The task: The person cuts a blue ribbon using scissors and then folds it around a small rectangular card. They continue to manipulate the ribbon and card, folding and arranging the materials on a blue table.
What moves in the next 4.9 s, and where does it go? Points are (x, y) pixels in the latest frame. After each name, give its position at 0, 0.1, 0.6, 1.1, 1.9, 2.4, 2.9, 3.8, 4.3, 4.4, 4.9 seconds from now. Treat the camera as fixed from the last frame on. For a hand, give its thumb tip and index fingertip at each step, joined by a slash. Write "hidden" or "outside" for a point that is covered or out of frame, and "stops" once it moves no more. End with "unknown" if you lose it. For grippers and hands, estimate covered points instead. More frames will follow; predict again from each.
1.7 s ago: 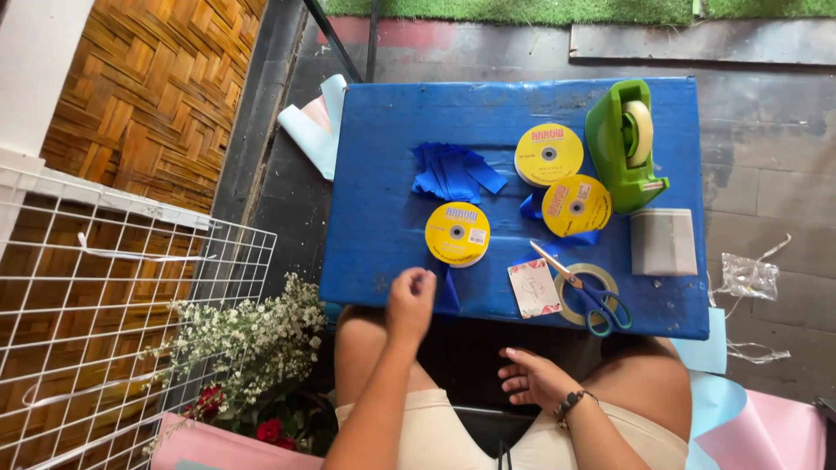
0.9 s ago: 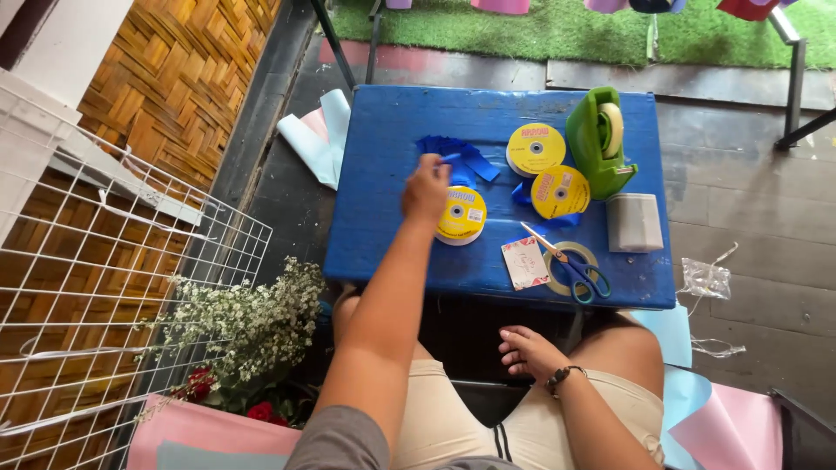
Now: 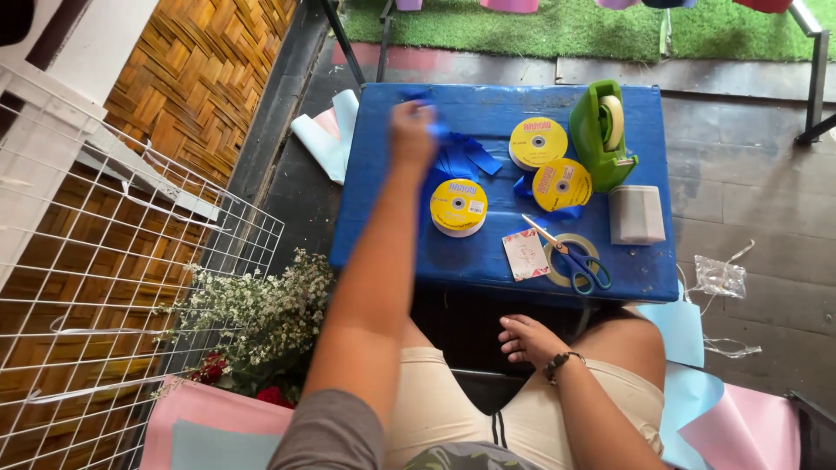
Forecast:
long blue satin ribbon: (428, 120) (501, 121) (506, 376) (505, 382) (475, 379) (438, 398) (451, 380) (479, 451) (473, 375) (470, 372) (434, 381)
left hand: (428, 113)/(426, 111) (534, 141)/(540, 139) (509, 424)/(527, 412) (501, 457)/(503, 450) (448, 426)/(456, 428) outside (386, 354)/(365, 341) outside (424, 387)/(396, 330) (422, 400)/(432, 351) (411, 381)/(421, 364)
right hand: (499, 317)/(502, 319) (501, 318)/(504, 319) (495, 346)/(489, 330) (550, 340)/(496, 349) (512, 315)/(515, 313) (452, 414)/(470, 410) (479, 394)/(484, 397) (507, 371)/(478, 376) (491, 434)/(475, 427) (486, 429)/(474, 424) (510, 313)/(511, 304)

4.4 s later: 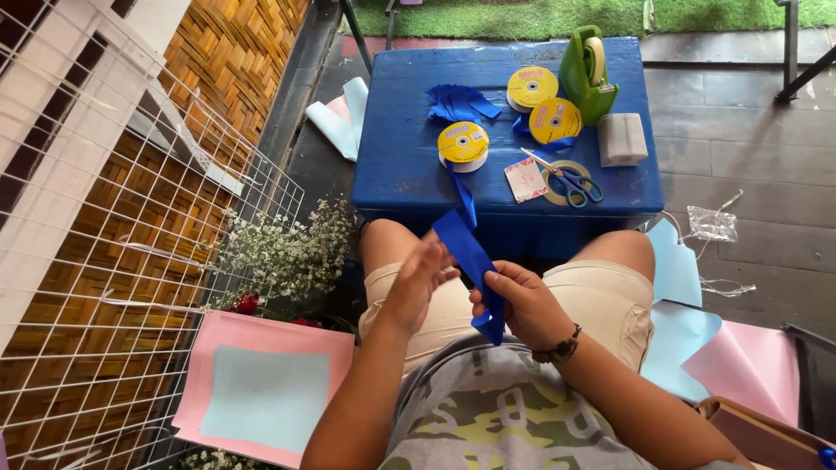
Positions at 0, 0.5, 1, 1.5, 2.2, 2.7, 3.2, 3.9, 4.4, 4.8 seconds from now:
long blue satin ribbon: (473, 258) (442, 277) (429, 279) (436, 208) (477, 128) (491, 124) (477, 117) (497, 86) (490, 88) (497, 97)
small rectangular floral card: (525, 180) (525, 180) (519, 185) (507, 169) (502, 152) (493, 153) (484, 150) (500, 83) (488, 59) (479, 58)
left hand: (432, 249)/(439, 228) (422, 257)/(429, 247) (407, 265)/(418, 260) (427, 188)/(431, 184) (487, 135)/(494, 144) (476, 121)/(494, 112) (483, 119)/(476, 120) (481, 69)/(485, 72) (484, 65)/(478, 57) (470, 59)/(471, 46)
right hand: (486, 274)/(476, 274) (508, 226)/(508, 221) (535, 205)/(520, 195) (531, 158)/(532, 139) (529, 139)/(530, 119) (509, 151)/(510, 141) (493, 139)/(489, 147) (507, 112)/(509, 106) (512, 123)/(515, 114) (528, 143)/(529, 123)

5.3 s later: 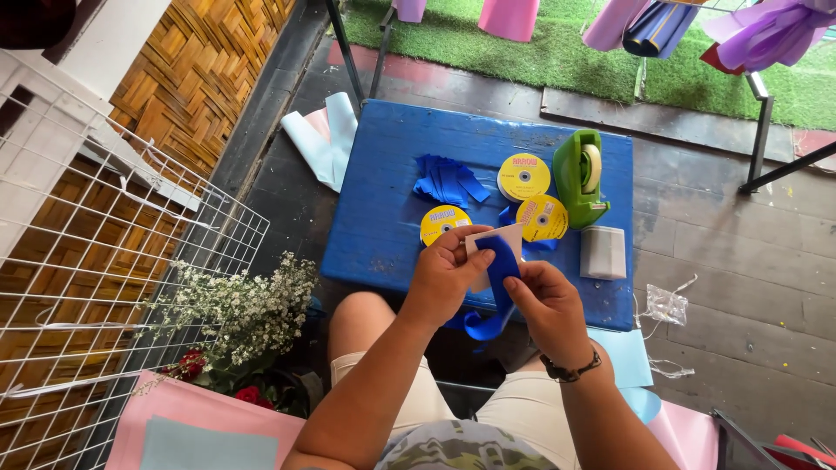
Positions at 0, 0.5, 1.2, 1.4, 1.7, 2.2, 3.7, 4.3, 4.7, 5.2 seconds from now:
long blue satin ribbon: (500, 268) (502, 267) (501, 277) (503, 277) (501, 280) (500, 284) (464, 288) (447, 279) (430, 245) (451, 259)
small rectangular floral card: (494, 255) (496, 262) (499, 273) (501, 273) (498, 279) (498, 283) (447, 350) (409, 274) (416, 232) (441, 234)
left hand: (492, 253)/(491, 228) (495, 257)/(489, 235) (491, 262)/(490, 244) (498, 269)/(491, 243) (495, 270)/(491, 260) (497, 269)/(493, 267) (444, 334)/(443, 329) (412, 263)/(410, 274) (404, 233)/(408, 239) (426, 232)/(431, 232)
right hand: (505, 279)/(504, 277) (509, 271)/(511, 269) (511, 267)/(510, 268) (515, 267)/(512, 273) (512, 267)/(511, 274) (511, 271)/(510, 278) (505, 251)/(492, 213) (517, 338)/(509, 309) (502, 318)/(492, 280) (467, 251)/(473, 242)

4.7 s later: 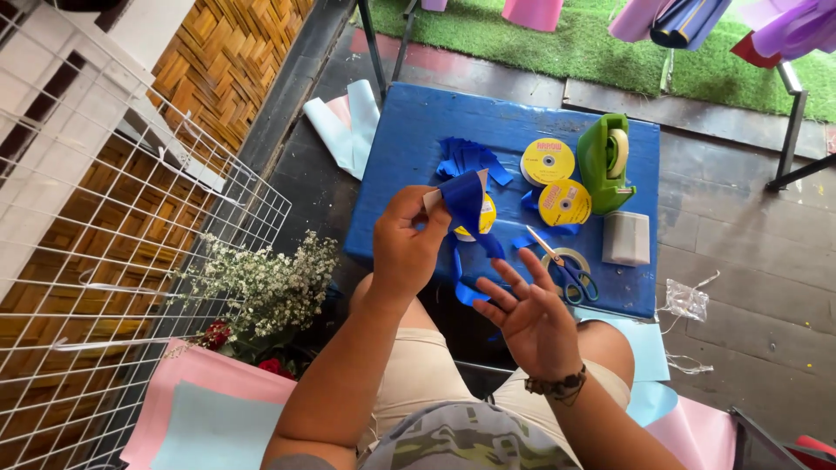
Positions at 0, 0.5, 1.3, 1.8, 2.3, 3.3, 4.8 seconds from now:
long blue satin ribbon: (468, 209) (487, 223) (494, 212) (498, 219) (504, 233) (500, 239) (493, 232)
small rectangular floral card: (455, 196) (478, 199) (491, 205) (493, 213) (498, 227) (494, 237) (487, 222)
left hand: (443, 196)/(446, 203) (466, 194)/(470, 194) (480, 188)/(478, 189) (482, 199)/(482, 205) (482, 202)/(490, 226) (472, 208)/(468, 228) (487, 210)/(478, 238)
right hand: (533, 289)/(522, 251) (503, 217)/(509, 209) (507, 213)/(509, 213) (506, 218)/(506, 221) (510, 232)/(508, 233) (505, 245)/(504, 244) (499, 248)/(496, 256)

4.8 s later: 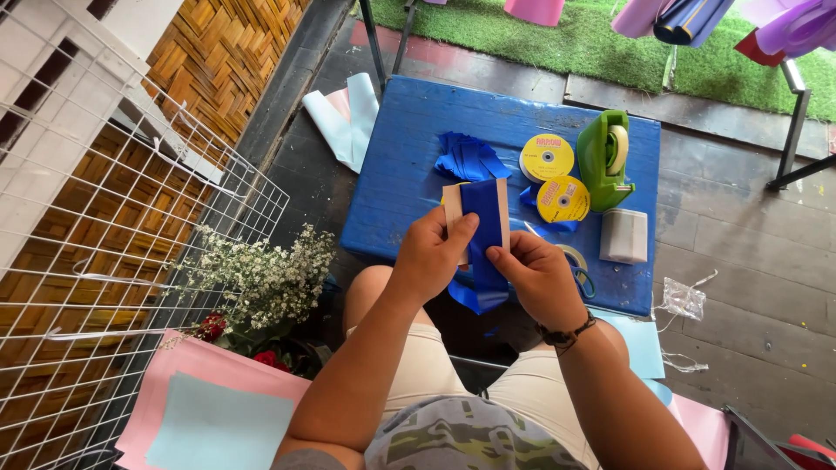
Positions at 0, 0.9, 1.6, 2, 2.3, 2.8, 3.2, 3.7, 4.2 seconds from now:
long blue satin ribbon: (483, 232) (489, 224) (491, 267) (480, 265) (475, 236) (433, 224) (446, 210) (450, 213) (460, 215)
small rectangular floral card: (477, 222) (483, 214) (486, 266) (461, 300) (438, 290) (419, 204) (436, 193) (443, 200) (457, 201)
left hand: (476, 210)/(467, 238) (478, 201)/(474, 234) (486, 244)/(474, 266) (455, 283)/(452, 303) (433, 287)/(423, 292) (408, 214)/(405, 224) (426, 199)/(430, 219) (428, 196)/(432, 221) (445, 202)/(446, 230)
right hand: (489, 249)/(485, 257) (492, 249)/(488, 257) (507, 251)/(491, 251) (518, 221)/(488, 197) (532, 183)/(509, 159) (466, 317)/(458, 284) (482, 222)/(481, 206) (460, 226)/(465, 223) (468, 220)/(467, 218)

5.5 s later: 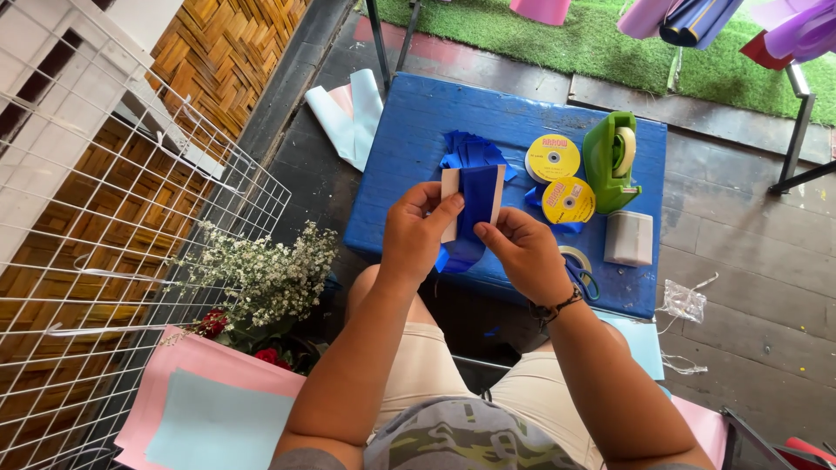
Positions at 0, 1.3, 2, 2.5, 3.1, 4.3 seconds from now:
long blue satin ribbon: (475, 209) (487, 262) (446, 236) (451, 202) (544, 232) (450, 253)
small rectangular floral card: (472, 204) (484, 263) (440, 266) (445, 246) (491, 261) (406, 274)
left hand: (462, 195)/(459, 196) (487, 258)/(476, 269) (436, 267)/(419, 248) (445, 248)/(434, 237) (488, 272)/(482, 245) (401, 265)/(421, 260)
right hand: (481, 228)/(476, 218) (486, 233)/(472, 216) (469, 188)/(452, 164) (454, 165)/(455, 120) (595, 217)/(599, 182) (502, 255)/(497, 267)

